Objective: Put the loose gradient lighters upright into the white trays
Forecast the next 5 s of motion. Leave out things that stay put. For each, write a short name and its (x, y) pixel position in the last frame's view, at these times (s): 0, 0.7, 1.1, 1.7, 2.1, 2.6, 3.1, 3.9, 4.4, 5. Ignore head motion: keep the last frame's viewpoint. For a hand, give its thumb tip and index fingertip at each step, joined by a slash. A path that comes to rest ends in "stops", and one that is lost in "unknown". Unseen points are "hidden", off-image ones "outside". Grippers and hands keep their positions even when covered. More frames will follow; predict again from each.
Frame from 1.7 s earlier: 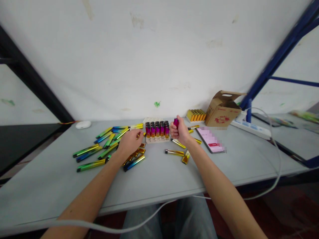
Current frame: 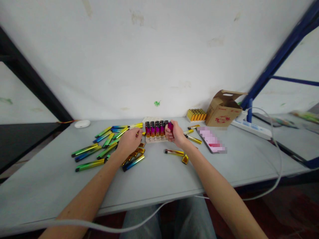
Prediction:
purple-gold gradient lighter: (170, 129) (168, 125) (164, 126) (165, 132) (166, 131) (172, 142) (175, 148) (173, 148) (172, 133) (174, 127)
right hand: (169, 120)/(170, 130) (167, 119)/(164, 122) (160, 126)/(158, 124) (161, 134)/(160, 130) (163, 133)/(161, 130) (164, 132)/(162, 125) (165, 130)/(167, 120) (172, 150)/(173, 149) (171, 130)/(173, 128) (173, 127)/(168, 127)

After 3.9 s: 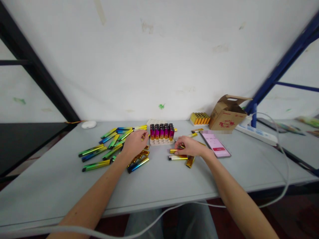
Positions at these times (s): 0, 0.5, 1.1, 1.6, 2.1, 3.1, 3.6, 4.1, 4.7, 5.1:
purple-gold gradient lighter: (177, 151) (177, 136) (179, 130) (177, 132) (173, 134) stops
purple-gold gradient lighter: hidden hidden hidden hidden hidden hidden (193, 148) (195, 149) (186, 142) (185, 135)
right hand: (177, 153)/(177, 152) (177, 133)/(178, 131) (178, 131)/(173, 130) (175, 133)/(177, 124) (172, 135)/(174, 129) (173, 136)/(170, 126) (188, 129)/(185, 130) (191, 147)/(186, 143) (183, 143)/(182, 142) (182, 135)/(180, 132)

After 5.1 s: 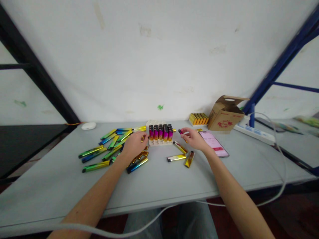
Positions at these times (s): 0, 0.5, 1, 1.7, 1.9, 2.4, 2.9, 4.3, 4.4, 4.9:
purple-gold gradient lighter: (183, 135) (180, 133) (179, 133) (162, 130) (161, 134) (154, 135) (152, 136) (148, 139) stops
left hand: (147, 136)/(148, 137) (147, 136)/(148, 138) (148, 135)/(148, 137) (158, 140)/(158, 134) (161, 141)/(161, 143) (160, 134)/(159, 134) (158, 136)/(158, 135) (149, 130)/(148, 143) stops
right hand: (181, 135)/(179, 133) (181, 129)/(178, 126) (180, 128)/(177, 125) (161, 130)/(163, 125) (155, 138)/(157, 132) (187, 117)/(180, 121) (178, 123)/(173, 122) (166, 140)/(167, 126) stops

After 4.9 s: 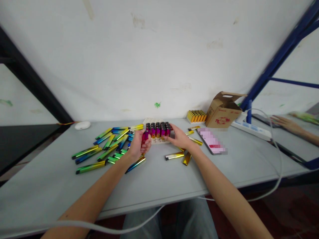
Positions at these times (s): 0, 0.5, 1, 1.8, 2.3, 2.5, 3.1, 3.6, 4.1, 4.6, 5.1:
purple-gold gradient lighter: (145, 138) (147, 134) (153, 137) (159, 133) (162, 134) (162, 134) stops
silver-gold gradient lighter: (178, 145) (178, 145) (178, 145) (178, 145) (178, 145) (178, 145) (178, 145) (178, 145) (177, 141) (176, 139) (175, 138)
left hand: (146, 129)/(145, 143) (147, 131)/(150, 132) (162, 139)/(161, 138) (158, 138)/(157, 136) (148, 138)/(146, 141) (149, 138)/(145, 137) (150, 143)/(147, 139) (149, 143)/(149, 140) (149, 143)/(149, 140) stops
right hand: (164, 138)/(164, 124) (168, 129)/(168, 122) (165, 131)/(160, 129) (162, 131)/(161, 126) (161, 135)/(157, 132) (160, 135)/(157, 132) (170, 127)/(168, 121) (179, 133)/(175, 130) (175, 140)/(172, 136) (171, 140)/(169, 129) (167, 143)/(166, 129)

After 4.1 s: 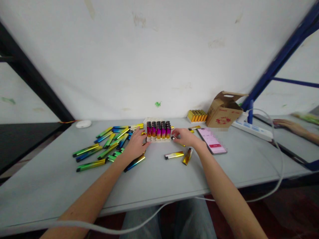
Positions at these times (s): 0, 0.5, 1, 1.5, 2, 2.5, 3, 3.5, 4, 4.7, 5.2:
right hand: (175, 140)/(172, 136) (171, 139)/(170, 129) (167, 142)/(167, 128) (167, 142)/(166, 128) (169, 142)/(168, 128) (169, 141)/(168, 127) (169, 141)/(168, 128) (169, 141)/(168, 130) (170, 143)/(169, 130) (175, 140)/(177, 130) unknown

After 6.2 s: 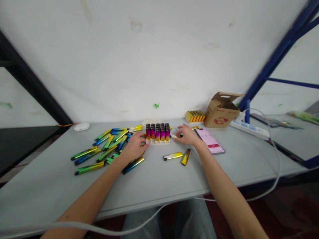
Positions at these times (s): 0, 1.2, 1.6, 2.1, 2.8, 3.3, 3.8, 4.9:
blue-gold gradient lighter: (134, 166) (134, 166) (134, 166) (134, 166) (149, 136) (155, 131) (159, 136) (172, 133)
silver-gold gradient lighter: (175, 138) (178, 131) (177, 134) (177, 135) hidden hidden hidden hidden
left hand: (149, 144)/(148, 146) (144, 152)/(138, 151) (145, 163)/(143, 160) (143, 162)/(139, 161) (143, 129)/(144, 131) (150, 133)/(150, 134) (160, 143)/(160, 149) (152, 135)/(153, 141)
right hand: (174, 140)/(176, 138) (174, 128)/(175, 129) (175, 131)/(177, 132) (177, 129)/(176, 128) (174, 129)/(171, 127) (157, 136)/(158, 136) (160, 133)/(157, 136) (172, 120)/(172, 135)

